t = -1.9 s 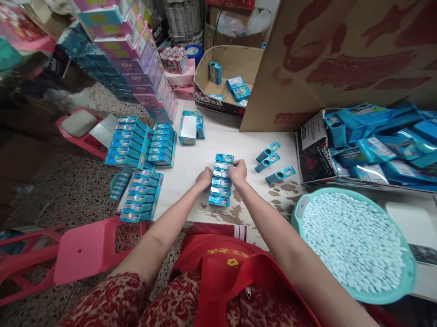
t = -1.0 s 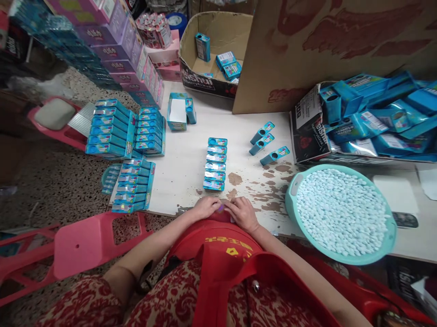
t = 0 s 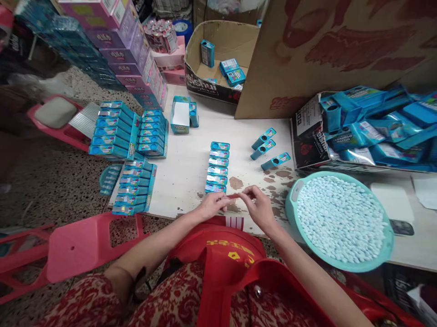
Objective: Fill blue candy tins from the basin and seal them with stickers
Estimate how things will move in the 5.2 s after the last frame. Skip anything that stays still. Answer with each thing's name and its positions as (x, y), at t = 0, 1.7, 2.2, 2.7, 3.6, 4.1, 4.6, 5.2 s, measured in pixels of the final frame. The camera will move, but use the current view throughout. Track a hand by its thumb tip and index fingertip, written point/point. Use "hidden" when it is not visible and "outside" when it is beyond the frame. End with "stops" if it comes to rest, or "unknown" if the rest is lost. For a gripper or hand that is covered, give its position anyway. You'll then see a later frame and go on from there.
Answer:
display tray of six blue candy tins: (218, 168) (218, 171) (180, 185) (114, 196) (108, 193) stops
display tray of six blue candy tins: (152, 134) (152, 134) (152, 134) (152, 134) (149, 137) (162, 147) (203, 170) (247, 168)
holographic sealing sticker: (233, 196) (220, 146) (180, 149) hidden hidden hidden hidden hidden
left hand: (230, 200)/(230, 206) (212, 144)/(210, 143) (169, 163)/(178, 159) (102, 168)/(116, 173) unknown
right hand: (238, 192)/(242, 196) (220, 146)/(228, 142) unknown

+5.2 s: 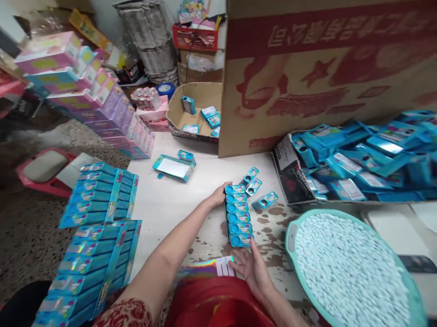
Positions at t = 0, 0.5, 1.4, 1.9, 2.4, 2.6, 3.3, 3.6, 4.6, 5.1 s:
holographic sealing sticker: hidden hidden hidden hidden (233, 275) (240, 270) (243, 243) stops
left hand: (230, 194)/(233, 183) (218, 242)/(219, 242) (221, 261)/(221, 264) (219, 261)/(220, 265) (225, 258)/(227, 259) (236, 273)/(237, 272) (233, 238)/(231, 236) (227, 241)/(225, 240) (217, 261)/(217, 264) (234, 244)/(233, 245)
right hand: (253, 239)/(242, 237) (258, 250)/(252, 248) (229, 274)/(223, 263) (230, 275)/(222, 263) (237, 273)/(240, 278) (242, 268)/(246, 271) (245, 236)/(250, 238) (251, 239)/(256, 234) (226, 276)/(227, 280) (242, 239)/(243, 240)

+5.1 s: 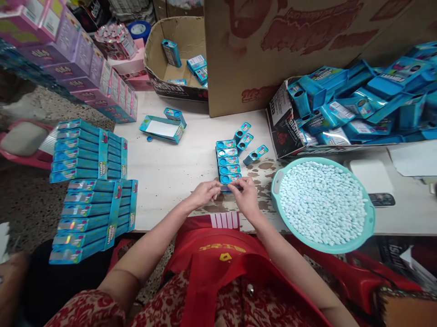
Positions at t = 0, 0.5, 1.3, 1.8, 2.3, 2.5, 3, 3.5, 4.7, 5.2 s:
holographic sealing sticker: hidden hidden hidden (208, 208) (209, 207) (209, 208) hidden hidden (227, 168) (228, 170)
left hand: (222, 189)/(221, 191) (222, 181)/(219, 179) (201, 211)/(201, 215) (205, 203)/(204, 208) (202, 212)/(201, 217) (204, 211)/(203, 215) (207, 207)/(206, 210) (207, 206)/(207, 209) (221, 172)/(219, 168) (217, 181)/(220, 179)
right hand: (230, 185)/(231, 187) (233, 177)/(239, 175) (211, 218)/(206, 213) (213, 211)/(215, 212) (215, 209)/(214, 209) (215, 210)/(212, 206) (216, 209)/(211, 207) (214, 210)/(214, 213) (234, 168)/(238, 167) (234, 166)/(239, 165)

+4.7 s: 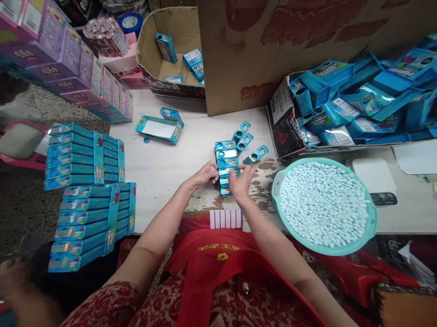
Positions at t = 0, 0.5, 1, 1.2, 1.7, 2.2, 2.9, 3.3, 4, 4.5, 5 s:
holographic sealing sticker: hidden hidden hidden hidden (208, 210) (220, 169) (224, 162) stops
left hand: (220, 173)/(218, 169) (216, 183)/(219, 180) (201, 211)/(199, 217) (201, 209)/(198, 215) (205, 206)/(206, 205) (217, 171)/(217, 168) (218, 166)/(217, 164) (217, 174)/(219, 161) (195, 212)/(194, 215) (196, 210)/(195, 213) (211, 188)/(209, 193)
right hand: (233, 170)/(237, 168) (234, 167)/(239, 166) (206, 213)/(202, 210) (209, 217)/(203, 212) (211, 214)/(213, 216) (225, 168)/(227, 170) (228, 162)/(232, 160) (229, 161)/(232, 161) (201, 214)/(198, 210) (203, 218)/(204, 219) (217, 181)/(219, 184)

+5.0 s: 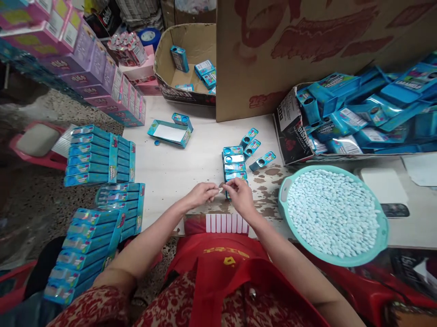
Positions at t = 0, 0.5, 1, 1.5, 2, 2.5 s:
holographic sealing sticker: (221, 189) (230, 158) (231, 159) stops
holographic sealing sticker: hidden hidden hidden hidden (200, 217) (219, 180)
left hand: (220, 191)/(217, 196) (224, 159)/(224, 156) (218, 176)/(217, 174) (197, 214)/(196, 218) (198, 211)/(198, 214) (218, 182)/(218, 184)
right hand: (226, 185)/(227, 187) (236, 156)/(237, 157) (237, 157)/(236, 154) (202, 217)/(201, 215) (205, 219)/(204, 220) (223, 178)/(224, 180)

